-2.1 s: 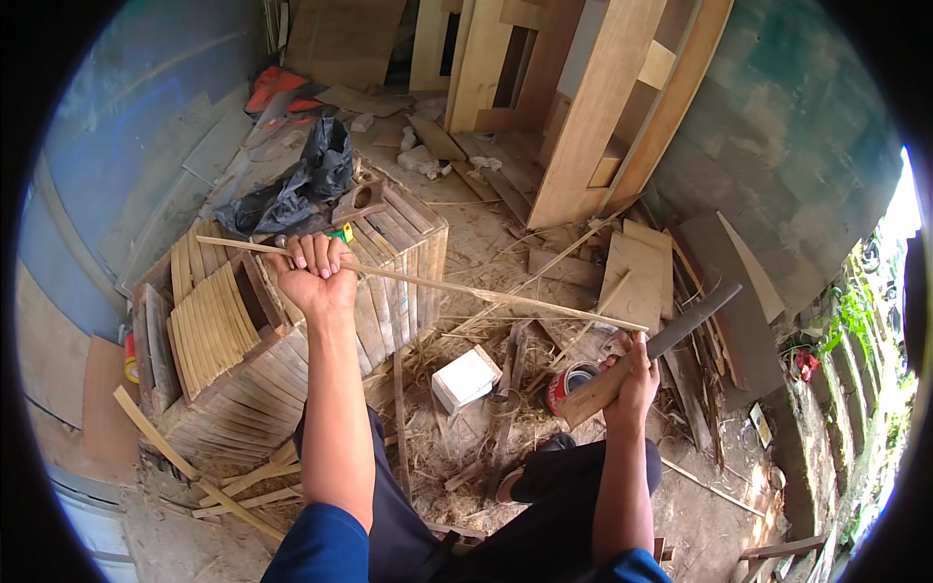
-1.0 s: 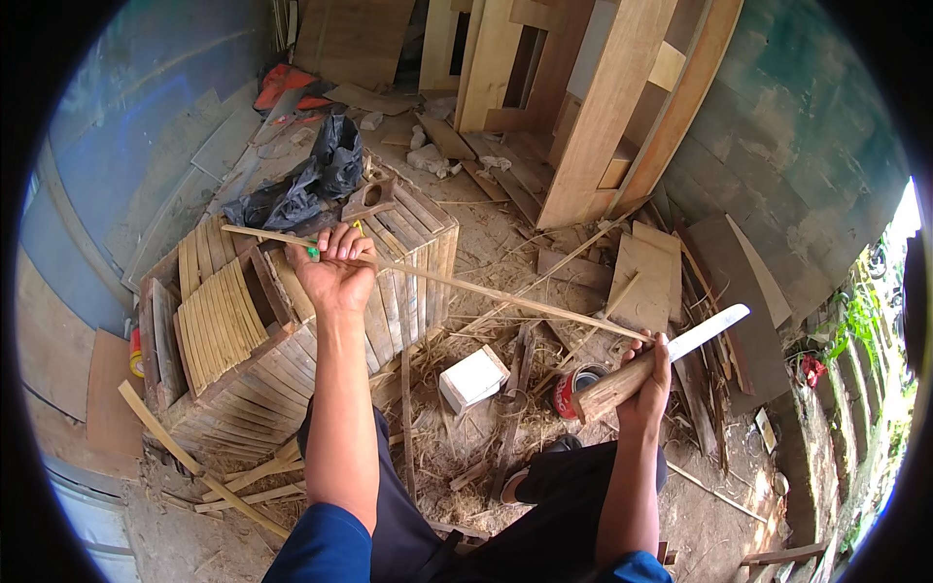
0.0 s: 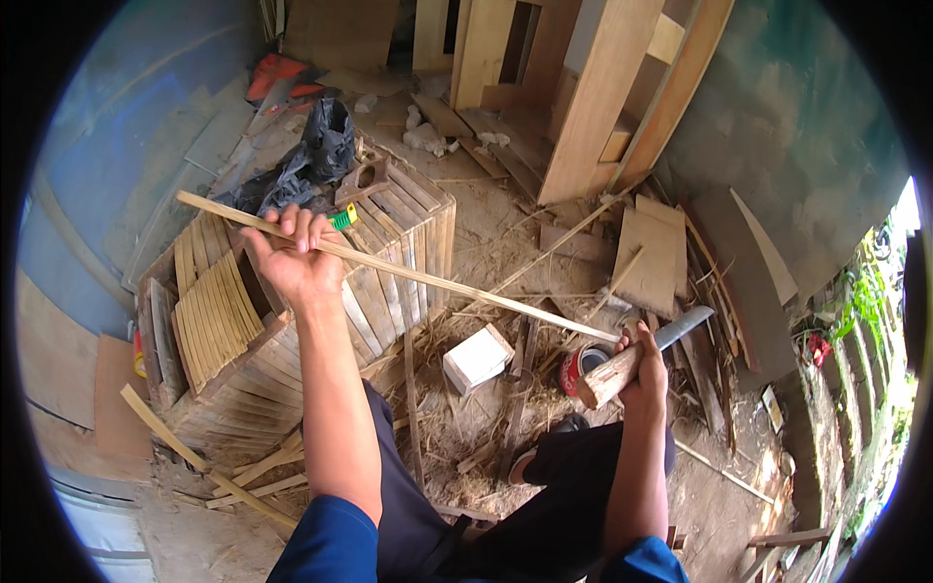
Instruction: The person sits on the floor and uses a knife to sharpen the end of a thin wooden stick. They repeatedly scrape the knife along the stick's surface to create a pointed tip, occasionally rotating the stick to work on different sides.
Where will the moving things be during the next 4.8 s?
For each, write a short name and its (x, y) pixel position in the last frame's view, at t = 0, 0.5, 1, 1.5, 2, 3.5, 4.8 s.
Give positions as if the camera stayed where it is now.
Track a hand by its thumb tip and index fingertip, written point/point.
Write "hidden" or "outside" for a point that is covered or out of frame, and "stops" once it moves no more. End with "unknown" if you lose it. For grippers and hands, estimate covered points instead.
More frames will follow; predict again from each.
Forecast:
thin wooden stick: (404, 273) (382, 269) (397, 221) (405, 233) (394, 228) (409, 242) (396, 248)
large knife with wooden handle: (650, 347) (637, 348) (635, 346) (528, 407) (473, 435) (510, 397) (472, 396)
left hand: (237, 231)/(271, 222) (292, 206)/(343, 240) (370, 214)/(413, 252) (381, 222)/(420, 260) (390, 236)/(419, 273) (410, 257)/(438, 293) (393, 256)/(429, 292)
right hand: (643, 325)/(637, 325) (631, 322)/(622, 322) (630, 321)/(620, 325) (514, 425)/(524, 398) (468, 464)/(480, 425) (490, 442)/(510, 408) (476, 422)/(480, 380)

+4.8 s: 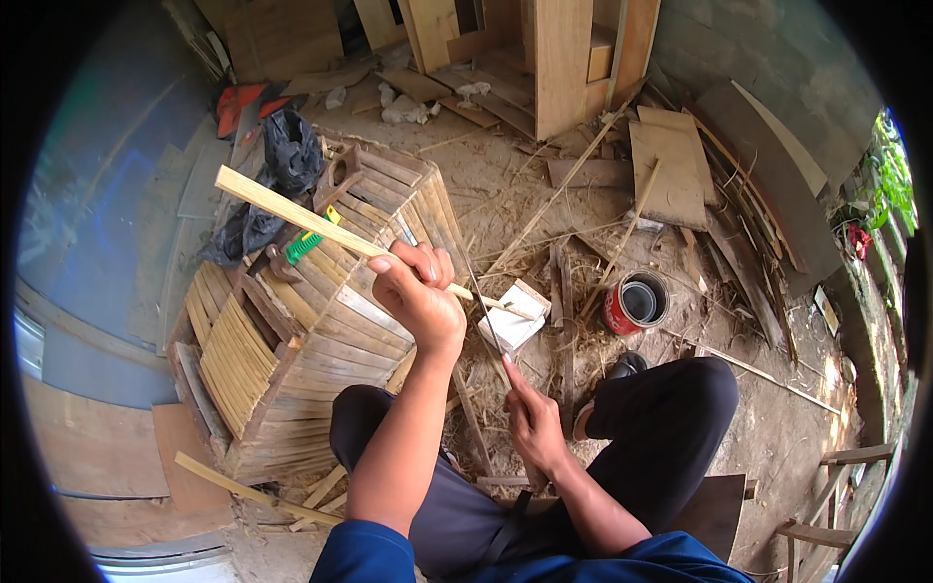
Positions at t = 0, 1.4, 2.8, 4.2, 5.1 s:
thin wooden stick: (364, 248) (357, 246) (499, 191) (407, 264) (368, 243)
large knife with wooden handle: (506, 370) (521, 370) (622, 249) (584, 270) (565, 277)
right hand: (518, 397)/(510, 352) (522, 379)/(528, 348) (604, 273)/(619, 271) (570, 292)/(576, 286) (561, 297)/(575, 252)

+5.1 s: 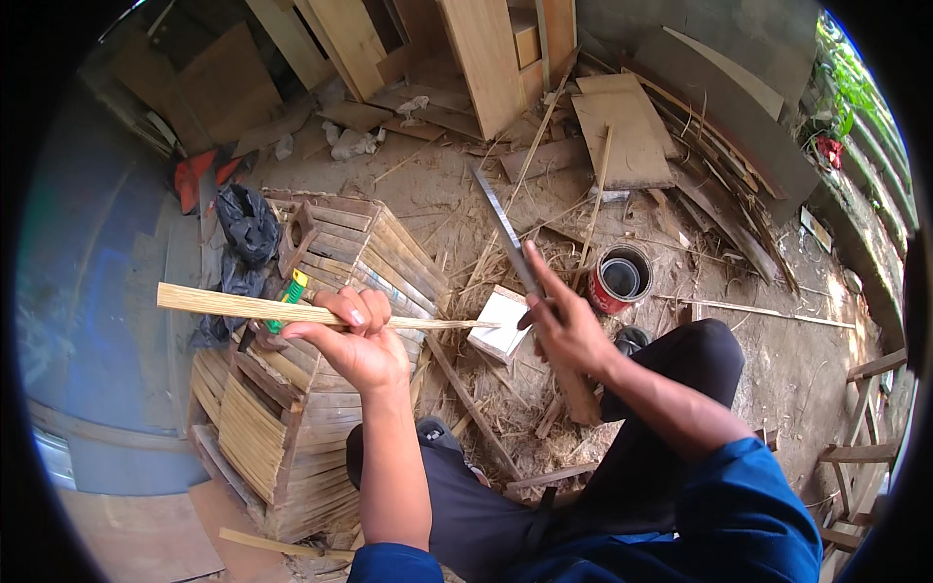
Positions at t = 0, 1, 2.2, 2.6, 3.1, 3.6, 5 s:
thin wooden stick: (324, 315) (314, 342) (346, 322) (339, 323) (395, 315) (380, 315) (414, 332)
large knife with wooden handle: (531, 283) (492, 328) (495, 348) (520, 360) (522, 361) (529, 365) (518, 382)
left hand: (273, 332)/(350, 325) (267, 361)/(345, 348) (291, 344)/(379, 330) (282, 352)/(371, 331) (265, 338)/(341, 325) (271, 318)/(338, 317) (281, 359)/(360, 354)
right hand: (531, 304)/(535, 255) (503, 368)/(497, 328) (506, 374)/(495, 333) (515, 369)/(507, 335) (519, 367)/(516, 339) (528, 377)/(530, 351) (523, 414)/(521, 382)

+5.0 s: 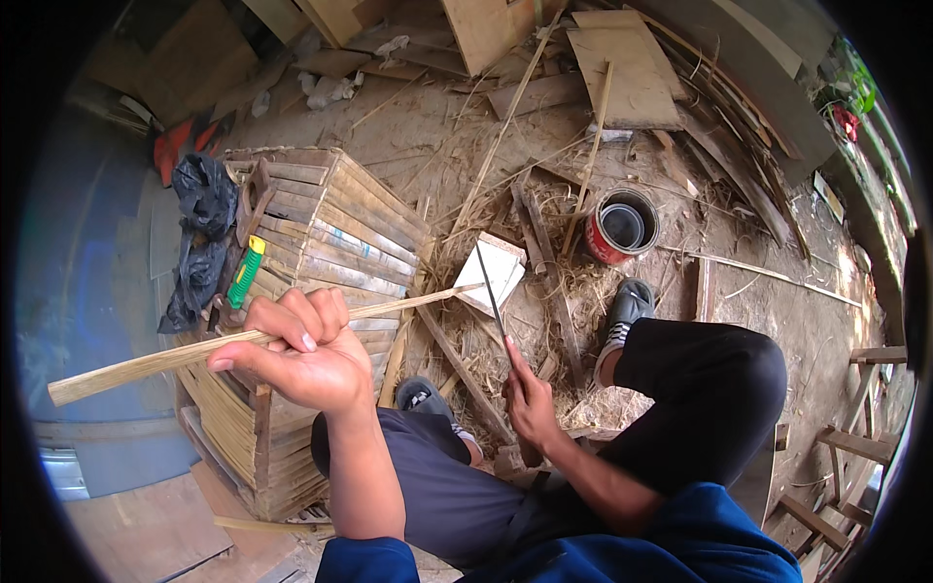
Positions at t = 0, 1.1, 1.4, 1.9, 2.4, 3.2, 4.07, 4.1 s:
thin wooden stick: (357, 312) (333, 293) (331, 293) (332, 292) (329, 289) (252, 314) stops
left hand: (204, 365)/(295, 344) (183, 331)/(264, 320) (181, 330)/(262, 317) (182, 328)/(267, 315) (181, 322)/(265, 312) (202, 341)/(289, 318) (198, 336)/(282, 317) (198, 334)/(281, 315)
right hand: (511, 379)/(509, 343) (512, 367)/(512, 335) (510, 366)/(506, 332) (506, 371)/(500, 337) (511, 368)/(507, 333) (517, 362)/(514, 330) (514, 355)/(507, 325) (516, 352)/(511, 322)

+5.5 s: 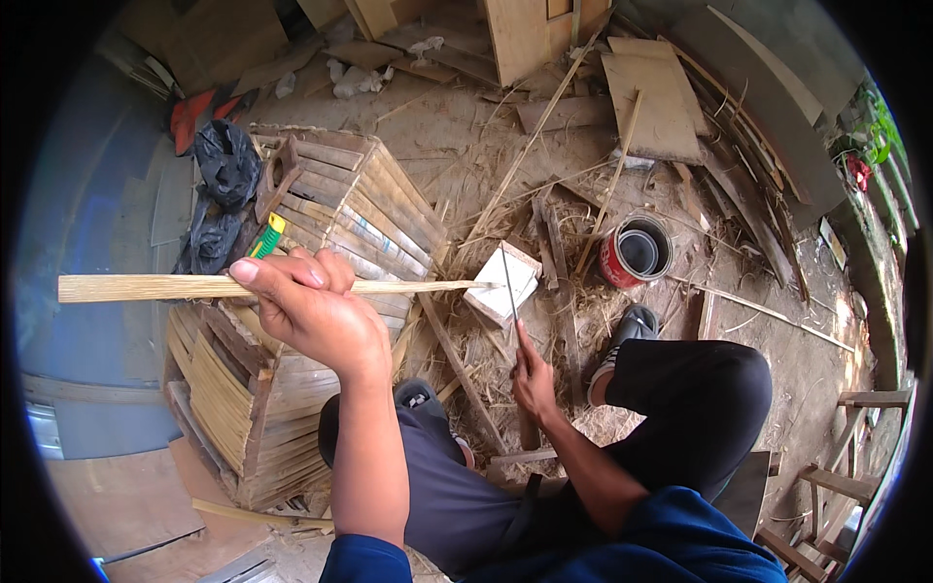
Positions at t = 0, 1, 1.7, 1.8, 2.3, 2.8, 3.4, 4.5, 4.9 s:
thin wooden stick: (362, 287) (372, 283) (242, 288) (238, 285) (327, 255) (439, 212) (453, 220) (467, 211) (377, 274)
large knife with wooden handle: (519, 329) (518, 338) (521, 336) (528, 331) (791, 226) (741, 206) (758, 212) (748, 229) (680, 256)
left hand: (228, 265)/(303, 289) (236, 257)/(306, 291) (240, 268)/(301, 296) (237, 271)/(296, 297) (181, 339)/(209, 328) (215, 294)/(244, 291) (203, 293)/(244, 296) (216, 287)/(254, 289) (168, 316)/(199, 306)
right hand: (521, 356)/(524, 324) (519, 357)/(519, 324) (525, 345)/(523, 318) (527, 341)/(526, 312) (750, 204)/(726, 162) (728, 177)/(703, 172) (751, 180)/(724, 175) (772, 188)/(738, 178) (672, 210)/(659, 226)

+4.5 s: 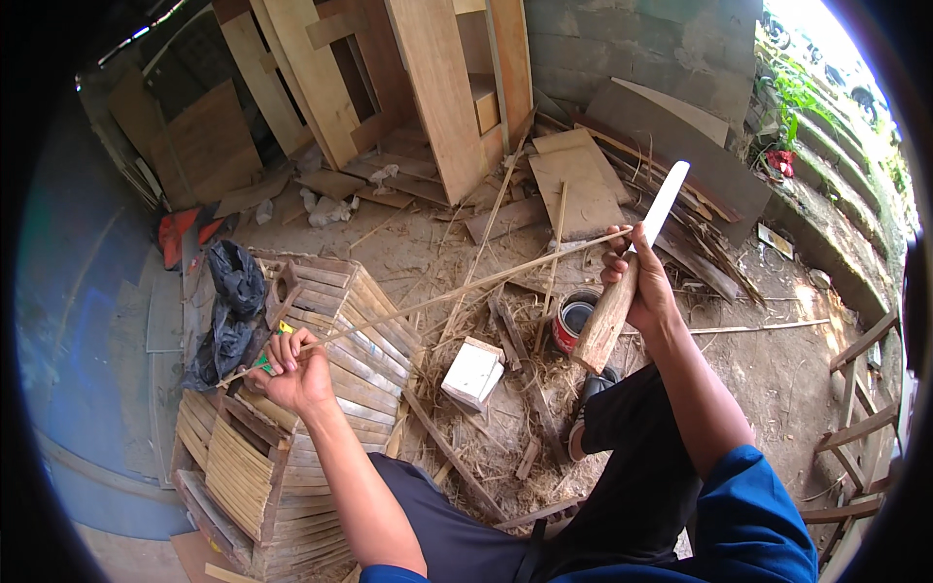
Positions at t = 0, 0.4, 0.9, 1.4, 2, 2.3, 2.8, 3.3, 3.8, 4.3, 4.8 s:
thin wooden stick: (426, 302) (372, 354) (336, 371) (308, 354) (324, 378) (320, 380) (313, 385) (316, 386) (315, 393) (330, 374) (339, 338)
large knife with wooden handle: (634, 262) (600, 306) (542, 410) (499, 451) (490, 442) (501, 439) (495, 434) (491, 429) (476, 430) (500, 426) (497, 443)
left hand: (241, 373)/(277, 372) (203, 388)/(234, 380) (248, 366)/(293, 369) (295, 359)/(342, 366) (310, 379)/(354, 388) (320, 381)/(360, 389) (318, 383)/(361, 391) (309, 382)/(357, 388) (314, 391)/(363, 393) (325, 373)/(369, 374) (305, 345)/(356, 339)
right hand: (643, 224)/(616, 229) (583, 273)/(579, 289) (525, 429)/(537, 400) (501, 472)/(502, 435) (507, 479)/(498, 438) (511, 476)/(502, 434) (510, 471)/(499, 428) (506, 466)/(495, 428) (495, 470)/(484, 430) (510, 457)/(504, 425) (499, 455)/(499, 434)

